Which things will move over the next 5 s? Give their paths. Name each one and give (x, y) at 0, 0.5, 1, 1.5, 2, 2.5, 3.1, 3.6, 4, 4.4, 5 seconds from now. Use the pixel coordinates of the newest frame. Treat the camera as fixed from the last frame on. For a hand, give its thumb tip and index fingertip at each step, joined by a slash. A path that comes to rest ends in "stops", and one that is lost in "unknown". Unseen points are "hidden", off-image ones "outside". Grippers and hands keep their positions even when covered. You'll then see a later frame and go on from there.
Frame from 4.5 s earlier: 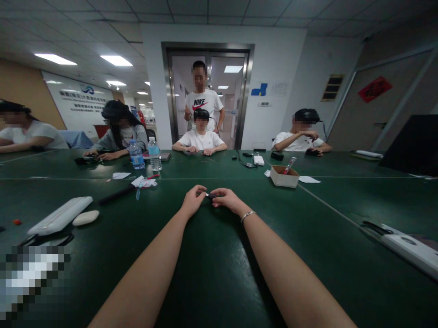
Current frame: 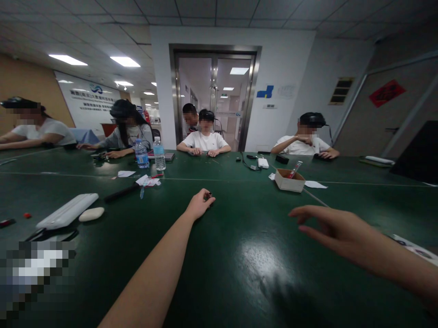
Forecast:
left hand: (214, 199)/(212, 196) (205, 188)/(203, 189) (210, 190)/(208, 189) (210, 193)/(207, 195) (207, 190)/(207, 195) (208, 190)/(206, 195) (207, 190)/(206, 200) (208, 192)/(207, 194) stops
right hand: (308, 229)/(296, 217) (205, 195)/(206, 192) (211, 191)/(214, 189) stops

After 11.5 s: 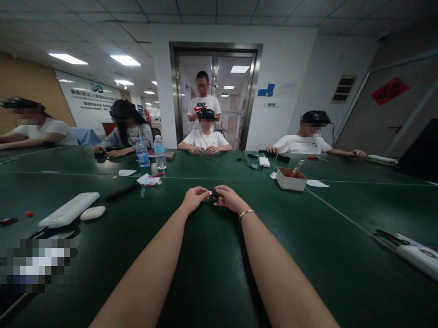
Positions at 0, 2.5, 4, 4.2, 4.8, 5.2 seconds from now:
left hand: (211, 193)/(209, 193) (228, 194)/(235, 190) (208, 189)/(210, 191) stops

